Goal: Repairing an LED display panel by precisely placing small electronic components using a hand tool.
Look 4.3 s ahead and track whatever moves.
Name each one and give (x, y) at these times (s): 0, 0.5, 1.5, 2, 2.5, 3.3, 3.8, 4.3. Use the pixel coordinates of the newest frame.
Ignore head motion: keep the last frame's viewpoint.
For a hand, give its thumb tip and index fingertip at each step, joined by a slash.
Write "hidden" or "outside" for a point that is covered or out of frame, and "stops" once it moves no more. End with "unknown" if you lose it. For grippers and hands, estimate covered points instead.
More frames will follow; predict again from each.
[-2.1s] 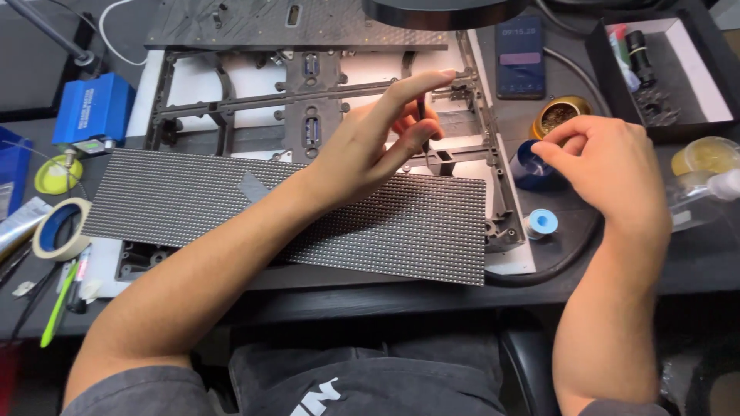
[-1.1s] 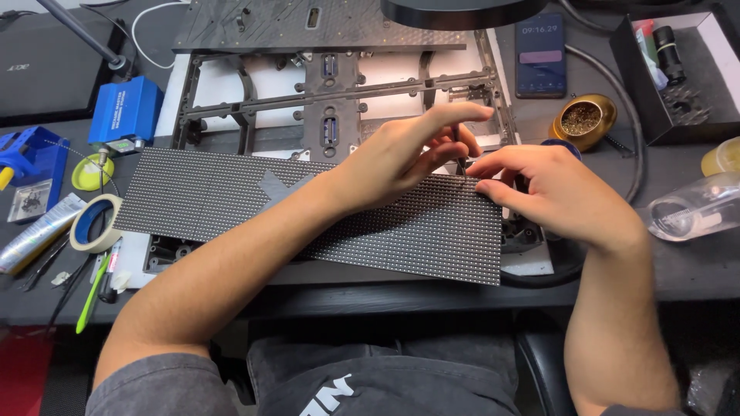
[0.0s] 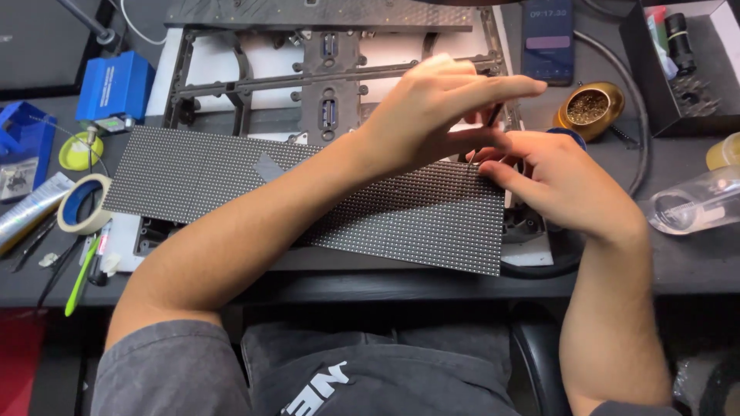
small black screwdriver with magenta cap: (491, 120) (485, 124) (482, 134) (483, 120) (469, 111) (488, 123) (498, 123) (504, 128)
left hand: (506, 137)/(535, 93) (510, 128)/(542, 89) (508, 125)/(534, 80) (506, 129)/(531, 82) (491, 96)/(512, 62) (494, 117)/(536, 74) (496, 118)/(540, 76) (498, 126)/(547, 87)
right hand: (483, 168)/(478, 169) (479, 169)/(474, 164) (466, 174)/(467, 166) (465, 173)/(469, 159) (464, 173)/(469, 169) (542, 123)/(536, 137) (507, 158)/(499, 167) (508, 162)/(504, 174)

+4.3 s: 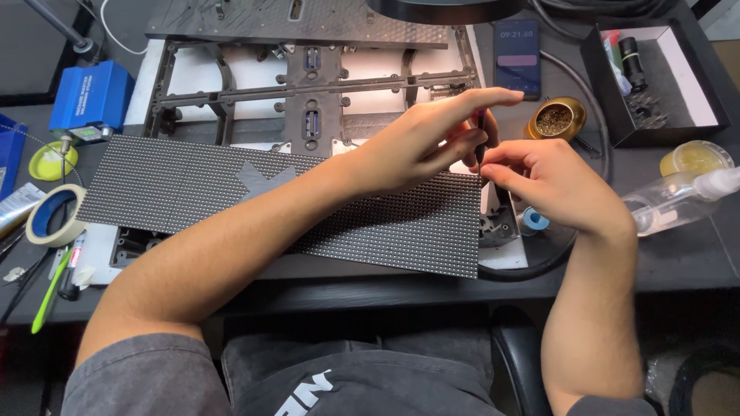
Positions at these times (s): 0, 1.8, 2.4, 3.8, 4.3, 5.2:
small black screwdriver with magenta cap: (480, 139) hidden hidden (488, 147) (488, 153) (490, 172)

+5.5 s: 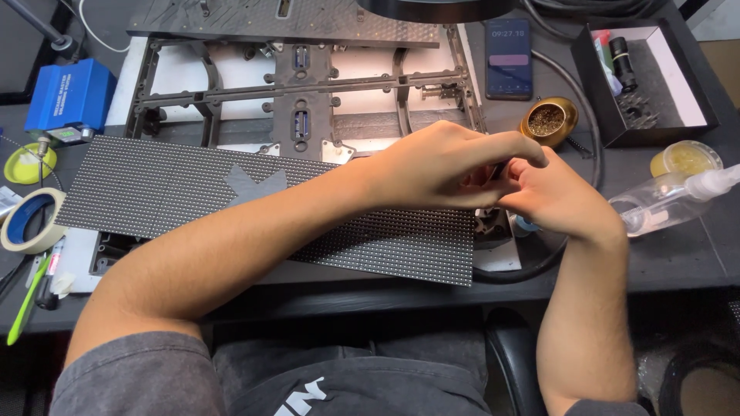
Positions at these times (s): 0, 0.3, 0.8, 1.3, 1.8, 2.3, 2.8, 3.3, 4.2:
small black screwdriver with magenta cap: (497, 173) (502, 180) (514, 176) (506, 170) (509, 172) (505, 171) (509, 168) (508, 177) (488, 160)
left hand: (505, 192)/(533, 165) (514, 204)/(542, 169) (503, 197)/(574, 156) (500, 190)/(559, 145) (504, 189)/(562, 156) (517, 197)/(560, 154) (504, 187)/(560, 150) (516, 196)/(560, 163) (496, 175)/(534, 144)
right hand: (496, 204)/(478, 188) (478, 201)/(494, 193) (485, 192)/(479, 184) (485, 198)/(490, 187) (483, 202)/(477, 171) (476, 196)/(483, 196) (485, 197)/(481, 188) (477, 195)/(481, 198) (480, 225)/(496, 217)

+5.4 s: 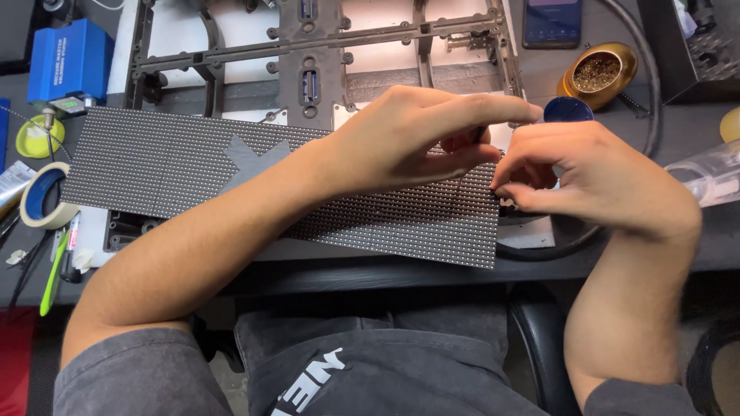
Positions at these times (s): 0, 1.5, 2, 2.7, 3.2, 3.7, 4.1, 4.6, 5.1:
small black screwdriver with magenta cap: (476, 140) (492, 144) (481, 149) (484, 157) (483, 153) (489, 150) (479, 145) stops
left hand: (495, 156)/(529, 119) (485, 162)/(549, 114) (502, 168)/(543, 123) (502, 174)/(551, 120) (504, 160)/(547, 113) (504, 160)/(543, 119) (499, 156)/(545, 109) (494, 159)/(534, 108) (490, 155)/(530, 104)
right hand: (507, 193)/(498, 193) (500, 177)/(515, 160) (478, 188)/(485, 169) (478, 192)/(466, 174) (471, 190)/(478, 178) (467, 191)/(487, 187) (469, 190)/(482, 175) (467, 191)/(475, 175) (465, 190)/(482, 185)

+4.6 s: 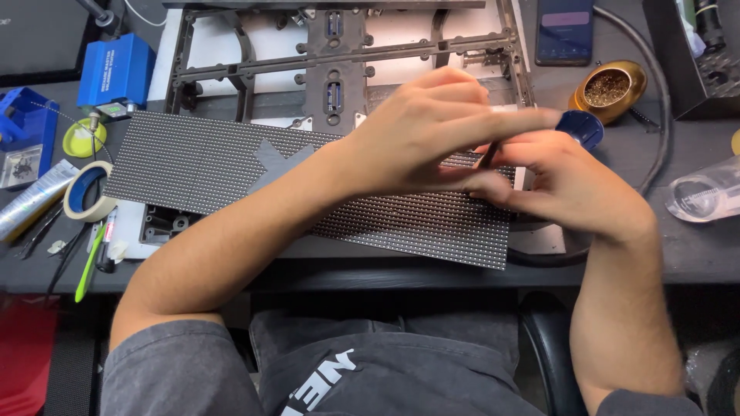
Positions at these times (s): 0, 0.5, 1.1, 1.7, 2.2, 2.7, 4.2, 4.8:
small black screwdriver with magenta cap: (489, 154) (491, 150) (468, 108) (460, 108) (457, 107) hidden hidden hidden
left hand: (508, 162)/(545, 117) (503, 160)/(541, 114) (490, 103)/(515, 53) (483, 95)/(507, 56) (486, 98)/(505, 59) (494, 146)/(528, 66) (452, 188)/(465, 151) (451, 201)/(464, 155)
right hand: (481, 195)/(489, 180) (479, 194)/(495, 190) (492, 171)/(495, 169) (469, 192)/(471, 188) (568, 126)/(572, 124) (487, 189)/(482, 150) (454, 196)/(442, 161) (451, 197)/(440, 165)

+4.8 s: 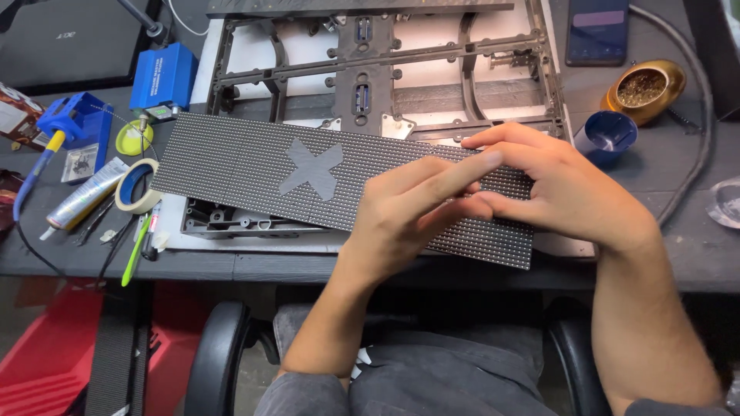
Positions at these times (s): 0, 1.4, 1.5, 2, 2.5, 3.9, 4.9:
small black screwdriver with magenta cap: hidden hidden hidden hidden hidden (427, 182) (443, 168)
left hand: (477, 203)/(491, 158) (475, 201)/(493, 170) (469, 206)/(488, 166) (464, 197)/(484, 163) (466, 194)/(478, 163) (430, 176)/(422, 143) (460, 192)/(444, 124)
right hand: (477, 200)/(466, 168) (463, 218)/(471, 195) (462, 215)/(471, 206) (463, 220)/(462, 202) (464, 222)/(463, 204) (446, 218)/(458, 213) (484, 183)/(479, 169)

